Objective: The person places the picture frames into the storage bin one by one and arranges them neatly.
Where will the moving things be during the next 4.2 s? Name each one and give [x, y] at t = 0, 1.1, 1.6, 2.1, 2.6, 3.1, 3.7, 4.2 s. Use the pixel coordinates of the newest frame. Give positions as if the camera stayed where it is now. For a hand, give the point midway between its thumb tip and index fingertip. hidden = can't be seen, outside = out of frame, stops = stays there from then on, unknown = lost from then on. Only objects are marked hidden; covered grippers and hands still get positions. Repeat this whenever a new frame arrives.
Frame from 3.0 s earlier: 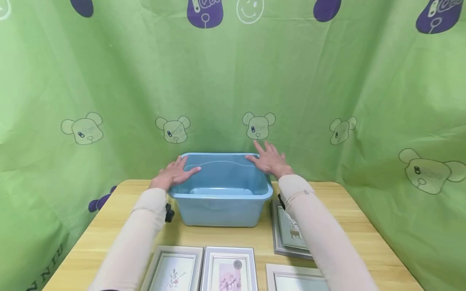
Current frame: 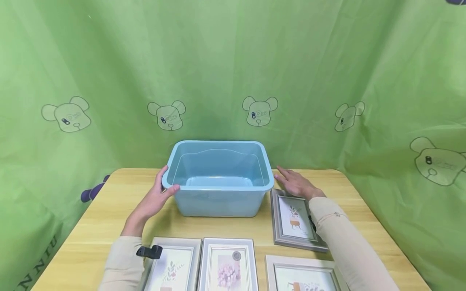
right hand: [288, 170] [292, 191] [293, 192] [295, 191] [297, 187] [301, 183] [301, 179] [304, 179]

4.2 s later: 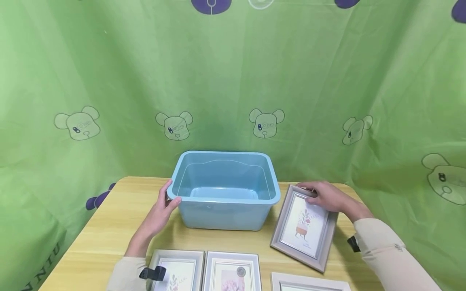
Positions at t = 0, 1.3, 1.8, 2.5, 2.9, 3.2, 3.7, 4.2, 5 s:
gray picture frame with potted plant print: [305, 226] [316, 213] [323, 188] [319, 148] [303, 148] [294, 151] [282, 158] [275, 161] [268, 168]
right hand: [311, 191] [323, 183] [340, 156] [351, 116] [333, 118] [323, 122] [306, 130] [298, 133] [286, 141]

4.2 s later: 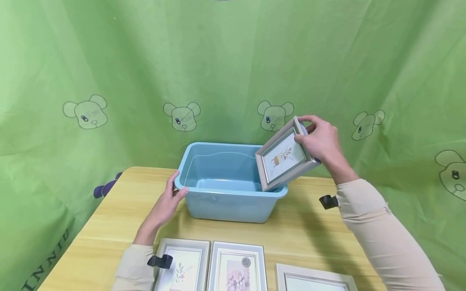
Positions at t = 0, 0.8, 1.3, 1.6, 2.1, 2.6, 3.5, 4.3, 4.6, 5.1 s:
gray picture frame with potted plant print: [284, 156] [276, 163] [273, 168] [272, 170] stops
right hand: [308, 128] [296, 135] [290, 141] [288, 146] [286, 151] [284, 155] [282, 153] [285, 158] [288, 161] [291, 167]

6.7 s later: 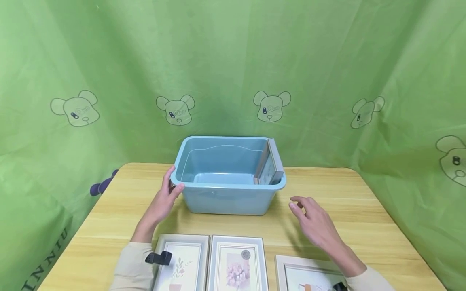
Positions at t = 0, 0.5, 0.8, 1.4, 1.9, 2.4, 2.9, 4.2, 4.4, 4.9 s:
right hand: [302, 199] [308, 215] [311, 220] [319, 231] [326, 250] [341, 263] [349, 263] [353, 260] [352, 256] [350, 249]

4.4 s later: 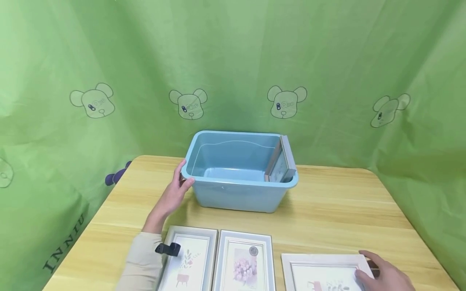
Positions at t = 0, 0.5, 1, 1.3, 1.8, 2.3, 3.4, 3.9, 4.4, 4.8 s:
cream picture frame with potted plant print: [327, 281] [327, 279] [327, 279] [329, 280] [325, 274] [329, 273] [341, 218] [337, 215] [334, 211] [325, 185]
right hand: [366, 261] [364, 254] [365, 252] [366, 254] [363, 257] [361, 249] [395, 181] [391, 180] [381, 172] [371, 150]

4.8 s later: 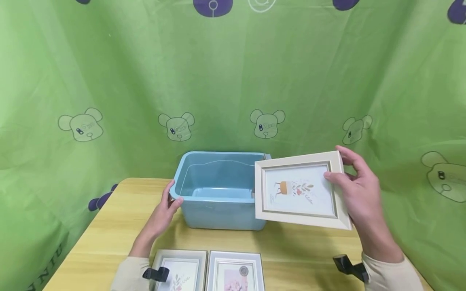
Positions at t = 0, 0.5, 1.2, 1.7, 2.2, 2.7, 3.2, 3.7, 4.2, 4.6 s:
cream picture frame with potted plant print: [300, 190] [295, 178] [288, 171] [282, 172] [281, 171] [277, 169] [273, 169] [266, 171] [262, 174] [260, 175]
right hand: [339, 160] [333, 151] [326, 144] [317, 146] [312, 143] [305, 142] [298, 141] [287, 142] [279, 145] [275, 146]

